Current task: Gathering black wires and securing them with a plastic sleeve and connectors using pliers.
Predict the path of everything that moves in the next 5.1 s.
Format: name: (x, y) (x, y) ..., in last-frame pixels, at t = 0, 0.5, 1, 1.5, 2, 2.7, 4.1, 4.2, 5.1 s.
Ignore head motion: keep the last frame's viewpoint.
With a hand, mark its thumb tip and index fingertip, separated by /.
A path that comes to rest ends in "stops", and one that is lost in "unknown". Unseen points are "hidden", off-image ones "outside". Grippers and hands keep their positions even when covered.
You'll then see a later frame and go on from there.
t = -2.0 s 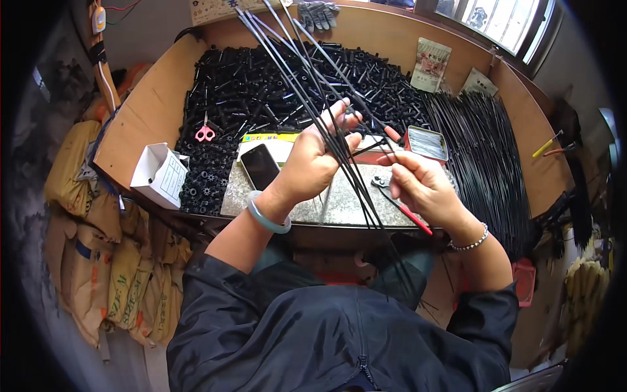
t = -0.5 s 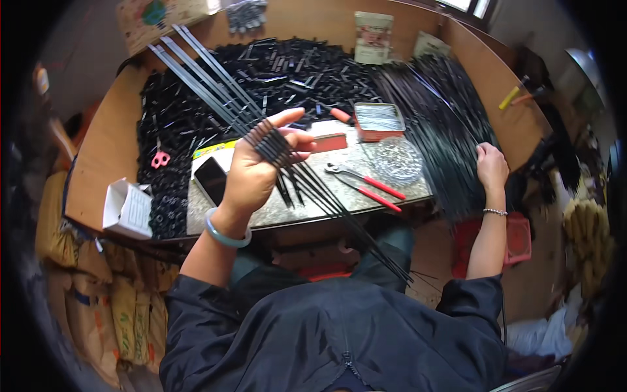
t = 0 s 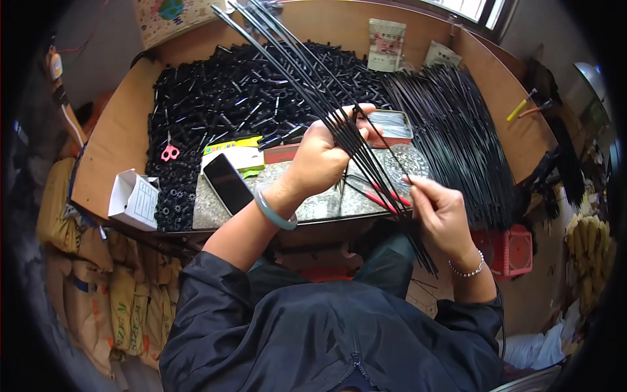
bundle of black wire ribs: (343, 134) (386, 169) (317, 178) (330, 213) (325, 218) (329, 216) stops
left hand: (367, 132)/(371, 112) (344, 181)/(348, 172) (309, 182)/(332, 149) (329, 227)/(360, 221) (331, 228)/(356, 225) (332, 225)/(359, 223) stops
right hand: (416, 192)/(408, 182) (407, 226)/(395, 235) (344, 234)/(345, 234) (389, 276)/(399, 252) (389, 190)/(403, 190) (386, 128)/(391, 127) (332, 141)/(333, 139) stops

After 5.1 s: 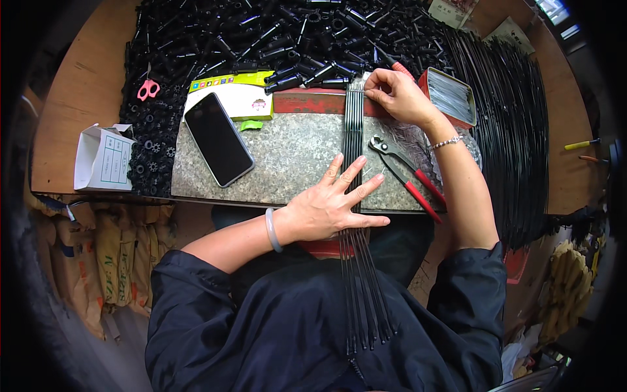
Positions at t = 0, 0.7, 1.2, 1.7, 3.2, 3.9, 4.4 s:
bundle of black wire ribs: (353, 206) (354, 204) (352, 206) hidden (354, 206) (366, 213) (367, 226)
thin silver tie wire: (359, 90) (345, 90) (343, 90) (343, 90) (343, 90) hidden hidden
thin silver tie wire: hidden hidden hidden (370, 92) (349, 95) hidden hidden
right hand: (370, 92)/(371, 90) (365, 77)/(365, 66) (448, 90)/(452, 87) (375, 85)/(383, 94) (359, 81)/(355, 71) (477, 89)/(476, 89) (419, 308)/(435, 306)

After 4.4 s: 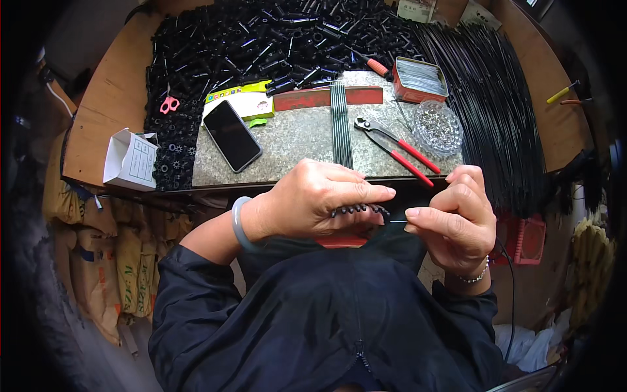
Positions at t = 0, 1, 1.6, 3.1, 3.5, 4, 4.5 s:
bundle of black wire ribs: (343, 162) (346, 161) (344, 159) (356, 175) (445, 242) (404, 238) (357, 231)
thin silver tie wire: (400, 221) (399, 214) (381, 215) (397, 241) (552, 242) hidden hidden
left hand: (370, 218)/(383, 193) (371, 213)/(387, 194) (374, 218)/(384, 199) (342, 170)/(356, 123) (341, 227)/(349, 215) (357, 234)/(353, 215) (357, 244)/(379, 164)
right hand: (404, 229)/(411, 213) (411, 221)/(419, 208) (391, 224)/(395, 210) (342, 198)/(359, 205) (511, 238)/(489, 239) (350, 219)/(348, 213) (342, 243)/(329, 221)

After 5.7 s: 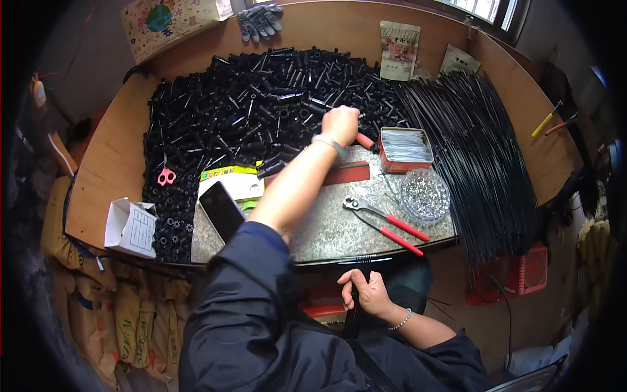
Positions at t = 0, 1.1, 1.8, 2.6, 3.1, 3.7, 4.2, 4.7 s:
bundle of black wire ribs: (355, 318) (341, 354) (337, 359) (340, 358) (338, 358) (342, 358) stops
thin silver tie wire: (364, 257) (347, 283) (342, 287) stops
thin silver tie wire: (366, 262) (354, 288) (344, 292) stops
long black plastic sleeve: hidden (289, 281) (295, 280) (294, 285) (289, 300) (294, 293) (295, 291) (299, 291)
short black plastic connector: hidden (303, 282) (318, 283) (326, 286) stops
left hand: (357, 123)/(352, 121) (304, 284)/(318, 279) (316, 285)/(324, 284) (318, 289)/(330, 283) (317, 301)/(327, 281) (326, 296)/(329, 284) (325, 297)/(331, 284) (328, 300)/(333, 291)
right hand: (354, 271)/(340, 285) (344, 304)/(338, 300) (334, 311)/(330, 307) (335, 309)/(322, 306) (334, 309)/(325, 301) (341, 306)/(328, 306) (341, 306)/(325, 308) (346, 303)/(320, 309)

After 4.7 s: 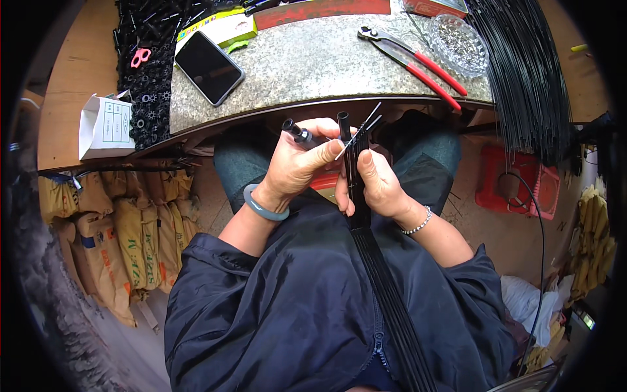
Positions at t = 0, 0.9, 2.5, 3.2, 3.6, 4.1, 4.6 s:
bundle of black wire ribs: (364, 240) (365, 241) (365, 237) (364, 236) (364, 236) (358, 238) (390, 277)
thin silver tie wire: (361, 128) (346, 139) (356, 126) (362, 129) (363, 131) (364, 139) (414, 205)
thin silver tie wire: (363, 132) (350, 138) (371, 125) (377, 127) (378, 126) (383, 130) hidden
long black plastic sleeve: (300, 133) (296, 132) (336, 89) (345, 95) (347, 99) (364, 104) (391, 234)
left hand: (342, 145)/(348, 135) (335, 143)/(338, 139) (342, 90)/(355, 71) (350, 117)/(363, 115) (353, 126)/(364, 106) (358, 154)/(367, 111) (370, 239)/(386, 207)
right hand: (368, 151)/(330, 165) (367, 144)/(331, 187) (368, 142)/(348, 183) (373, 144)/(351, 186) (375, 146)/(352, 186) (382, 149)/(354, 183) (380, 233)/(355, 219)

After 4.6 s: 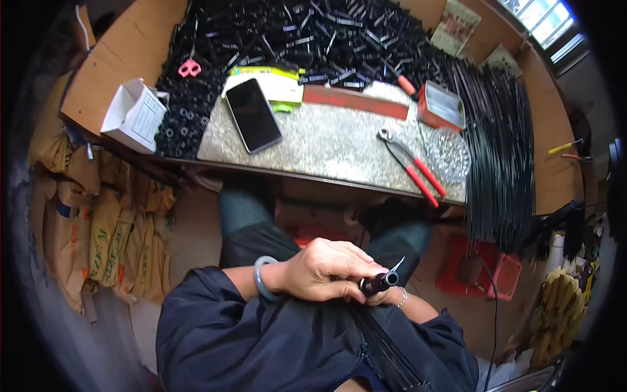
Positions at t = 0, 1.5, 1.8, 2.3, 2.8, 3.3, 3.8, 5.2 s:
bundle of black wire ribs: (367, 318) (339, 192) (336, 196) (333, 195) (330, 191) (329, 189) (329, 189) (304, 154)
thin silver tie wire: (394, 269) (373, 191) (368, 195) (364, 190) (363, 186) (360, 186) (358, 188) (334, 173)
long black plastic sleeve: (378, 283) (365, 157) (361, 160) (360, 163) (355, 162) (349, 160) (347, 160) (317, 135)
left hand: (361, 286)/(379, 265) (358, 190)/(355, 166) (355, 191)/(355, 167) (353, 194)/(359, 168) (353, 193)/(348, 164) (354, 191)/(352, 166) (347, 196)/(350, 164) (358, 171)/(371, 161)
right hand: (361, 287)/(341, 274) (359, 207)/(358, 194) (357, 208)/(352, 197) (353, 197)/(349, 192) (350, 199)/(348, 194) (353, 203)/(358, 195) (350, 203)/(354, 193) (313, 232)/(330, 193)

